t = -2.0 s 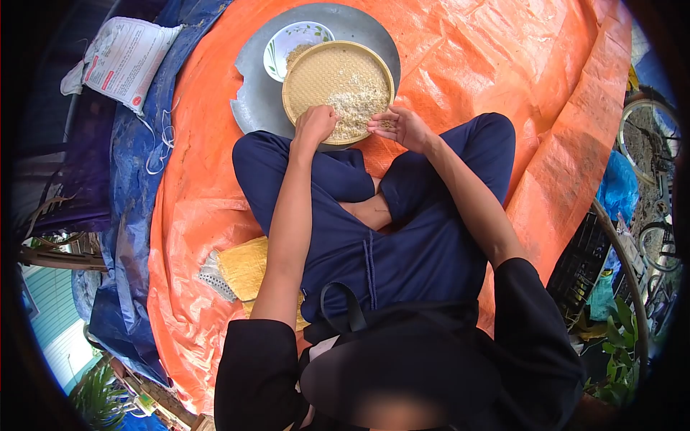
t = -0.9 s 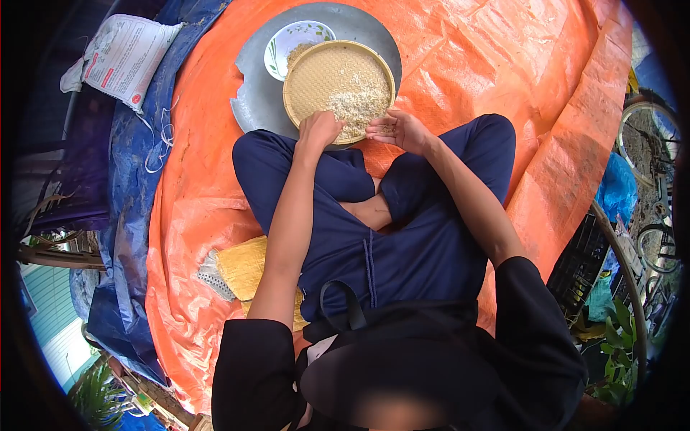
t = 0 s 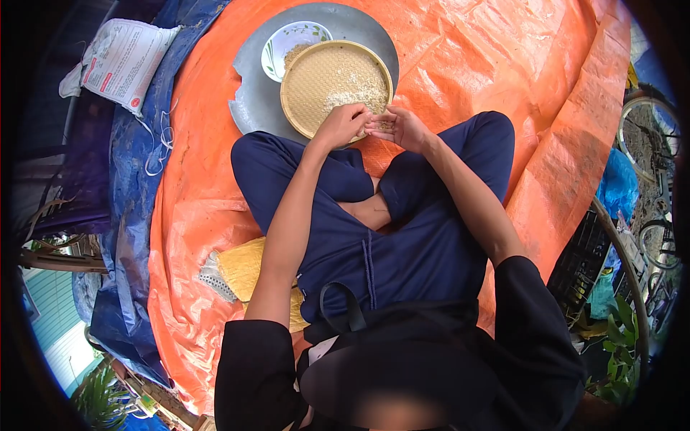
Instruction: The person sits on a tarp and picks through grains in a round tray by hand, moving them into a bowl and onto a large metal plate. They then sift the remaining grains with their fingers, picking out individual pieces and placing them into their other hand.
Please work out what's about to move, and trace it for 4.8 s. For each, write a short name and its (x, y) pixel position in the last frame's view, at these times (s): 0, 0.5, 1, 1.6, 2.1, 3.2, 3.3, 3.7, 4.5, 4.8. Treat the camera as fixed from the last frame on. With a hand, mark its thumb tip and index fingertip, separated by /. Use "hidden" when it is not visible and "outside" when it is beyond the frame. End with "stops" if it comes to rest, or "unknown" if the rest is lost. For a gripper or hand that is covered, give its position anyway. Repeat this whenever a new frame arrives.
left hand: (369, 115)/(366, 124) (370, 110)/(367, 117) (385, 129)/(383, 125) (383, 126)/(383, 125) (336, 123)/(335, 125) (345, 122)/(347, 120) (345, 124)/(347, 122) (341, 120)/(343, 119) (345, 117)/(343, 116) (336, 111)/(336, 111)
right hand: (388, 105)/(372, 119) (388, 105)/(369, 119) (393, 98)/(366, 119) (397, 96)/(367, 113) (389, 94)/(368, 110) (280, 25)/(284, 29) (280, 28)/(282, 30) (302, 42)/(299, 42) (379, 132)/(379, 132) (380, 135)/(382, 136)

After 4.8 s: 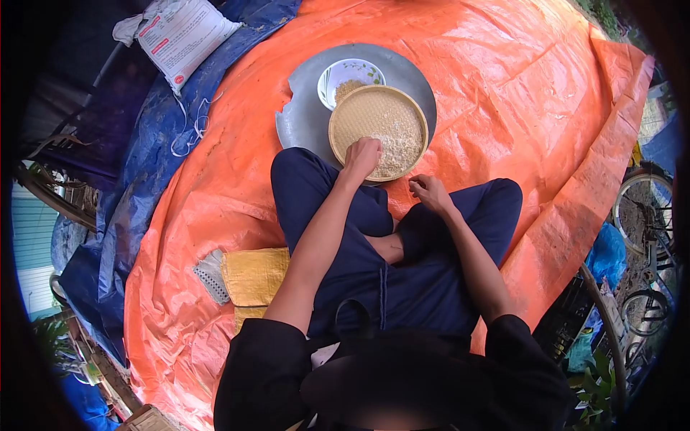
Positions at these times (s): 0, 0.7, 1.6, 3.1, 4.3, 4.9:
left hand: (377, 152)/(377, 151) (387, 148)/(389, 153) (389, 160)/(387, 156) (390, 159)/(390, 157) (391, 148)/(391, 145) (375, 140)/(374, 140)
right hand: (412, 182)/(411, 183) (418, 171)/(409, 174) (429, 163)/(408, 168) (430, 161)/(410, 169) (413, 163)/(404, 157) (399, 150)/(395, 140)

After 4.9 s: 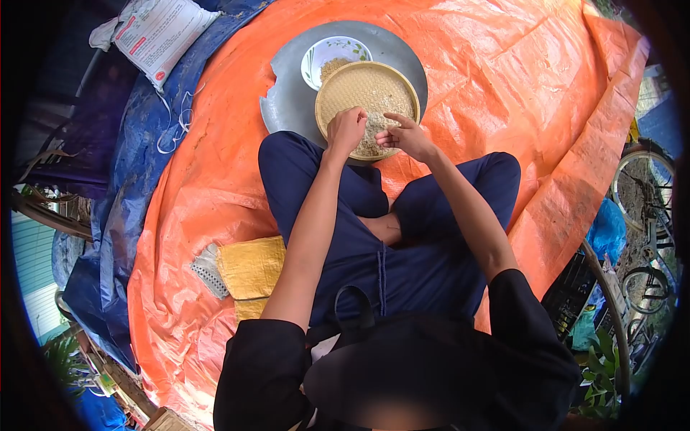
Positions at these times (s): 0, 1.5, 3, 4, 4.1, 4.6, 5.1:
left hand: (364, 118)/(363, 118) (407, 144)/(404, 141) (367, 129)/(368, 130) (420, 146)/(409, 150) (422, 143)/(408, 148) (407, 148)/(400, 146) (412, 155)/(408, 152)
right hand: (389, 127)/(385, 117) (419, 146)/(407, 150) (421, 145)/(406, 150) (421, 147)/(405, 152) (423, 147)/(406, 150) (426, 142)/(404, 145) (427, 141)/(407, 144)

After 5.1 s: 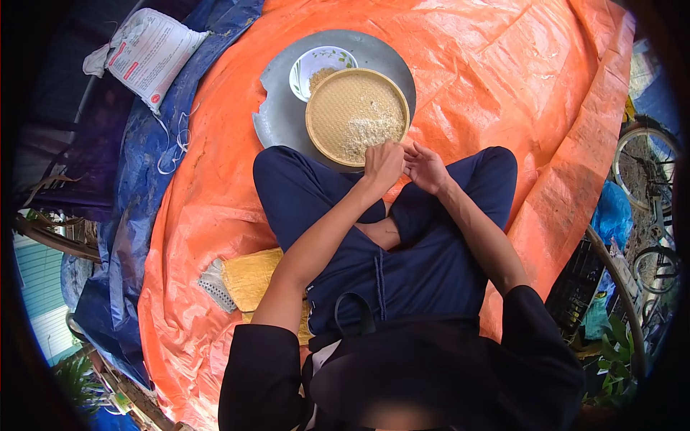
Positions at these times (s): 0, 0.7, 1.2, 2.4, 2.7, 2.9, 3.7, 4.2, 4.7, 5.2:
left hand: (403, 157)/(399, 154) (340, 136)/(343, 137) (340, 140)/(340, 142) (347, 134)/(346, 134) (346, 136)/(344, 136) (352, 139)/(348, 138) (398, 147)/(393, 143) (337, 135)/(334, 134) (344, 140)/(340, 141) (341, 139)/(338, 141)

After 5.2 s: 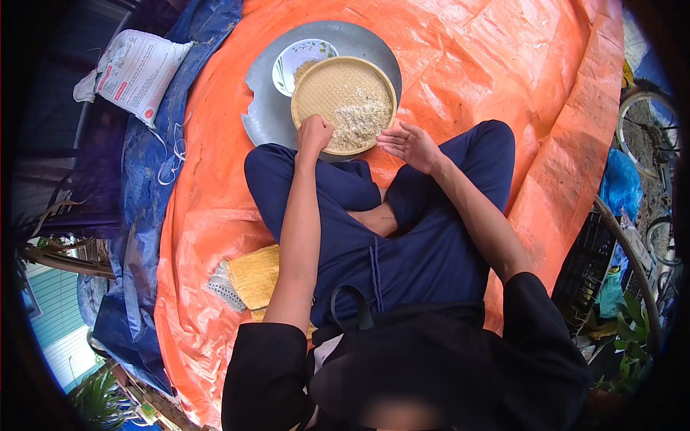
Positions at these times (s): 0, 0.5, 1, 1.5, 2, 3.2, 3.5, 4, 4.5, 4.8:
left hand: (327, 129)/(325, 131) (331, 126)/(330, 121) (332, 124)/(330, 119) (347, 120)/(336, 111) (361, 121)/(355, 111) (348, 139)/(347, 130) (351, 136)/(349, 132) (348, 129)/(347, 130) (364, 125)/(363, 124) (394, 134)/(395, 131)

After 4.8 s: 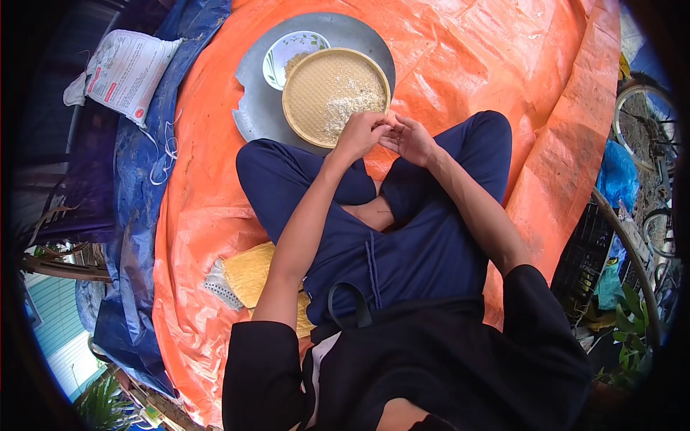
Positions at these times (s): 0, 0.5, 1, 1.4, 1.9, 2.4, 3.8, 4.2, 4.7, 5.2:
left hand: (388, 126)/(389, 123) (381, 122)/(378, 120) (351, 111)/(348, 100) (381, 127)/(369, 119) (389, 126)/(373, 118) (384, 119)/(374, 110) (323, 117)/(319, 108) (344, 136)/(337, 129) (336, 123)/(337, 127) (373, 119)/(373, 118)

